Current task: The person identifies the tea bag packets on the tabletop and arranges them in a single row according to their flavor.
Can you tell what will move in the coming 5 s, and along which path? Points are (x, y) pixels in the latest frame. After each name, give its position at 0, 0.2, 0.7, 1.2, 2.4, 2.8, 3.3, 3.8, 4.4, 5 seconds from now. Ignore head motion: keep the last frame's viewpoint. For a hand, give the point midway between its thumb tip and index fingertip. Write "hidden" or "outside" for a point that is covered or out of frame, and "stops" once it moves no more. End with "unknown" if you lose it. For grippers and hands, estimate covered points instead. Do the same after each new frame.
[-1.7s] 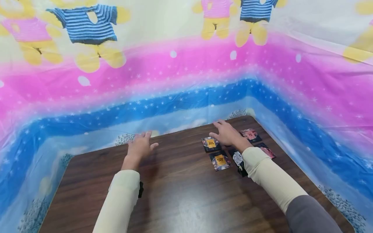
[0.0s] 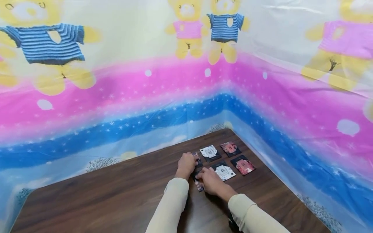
yellow and black tea packet: (194, 160) (193, 160) (188, 162) (178, 167) (148, 179) (137, 183) (124, 187) stops
yellow and black tea packet: (203, 181) (203, 180) (203, 180) (202, 179) (202, 178) (202, 178) (201, 177) (200, 174) (190, 174) (174, 176)
left hand: (194, 157) (194, 158) (189, 160) (179, 163) (150, 174) (140, 177) (128, 182) stops
right hand: (194, 177) (194, 177) (194, 177) (193, 177) (193, 176) (192, 176) (191, 174) (190, 173) (180, 173) (164, 175)

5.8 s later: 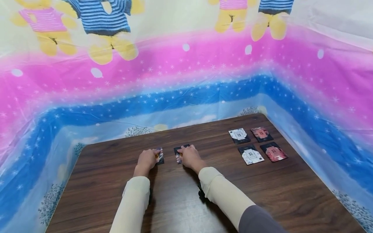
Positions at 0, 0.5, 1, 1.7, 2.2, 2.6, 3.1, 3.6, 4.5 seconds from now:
white and black tea packet: (239, 135) (239, 135) (239, 135) (239, 135) (239, 135) (239, 137) (238, 137) (238, 137) (232, 141)
right hand: (175, 152) (169, 151) (169, 150) (191, 140) (221, 133) (228, 134) (226, 136) (226, 136) (221, 140)

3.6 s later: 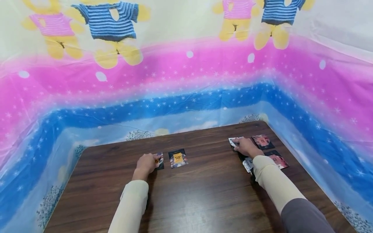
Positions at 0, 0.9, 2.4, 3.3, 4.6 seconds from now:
white and black tea packet: (239, 144) (234, 147) (208, 153) (199, 153) (200, 154)
right hand: (228, 142) (222, 146) (198, 152) (190, 153) (235, 156)

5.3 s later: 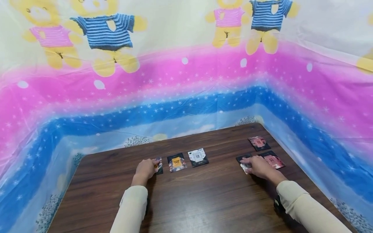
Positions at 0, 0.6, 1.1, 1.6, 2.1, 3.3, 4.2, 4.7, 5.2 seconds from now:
white and black tea packet: (248, 164) (243, 162) (233, 159) (226, 157) (221, 154) (218, 153) stops
right hand: (236, 163) (230, 161) (222, 158) (215, 157) (210, 154) (214, 147) (247, 139) (245, 142) (242, 143)

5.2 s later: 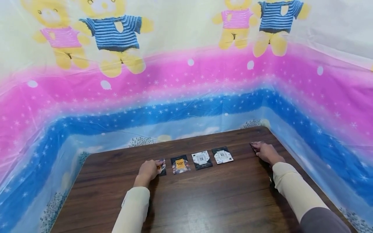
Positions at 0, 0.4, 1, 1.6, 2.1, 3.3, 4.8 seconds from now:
red and black tea packet: (260, 148) (254, 150) (247, 151) (240, 151) stops
red and black tea packet: (277, 165) (277, 165) (277, 165) (277, 165) (277, 165) (277, 166) (270, 161)
right hand: (247, 147) (242, 148) (235, 149) (229, 149) (229, 149) (254, 155) (258, 159)

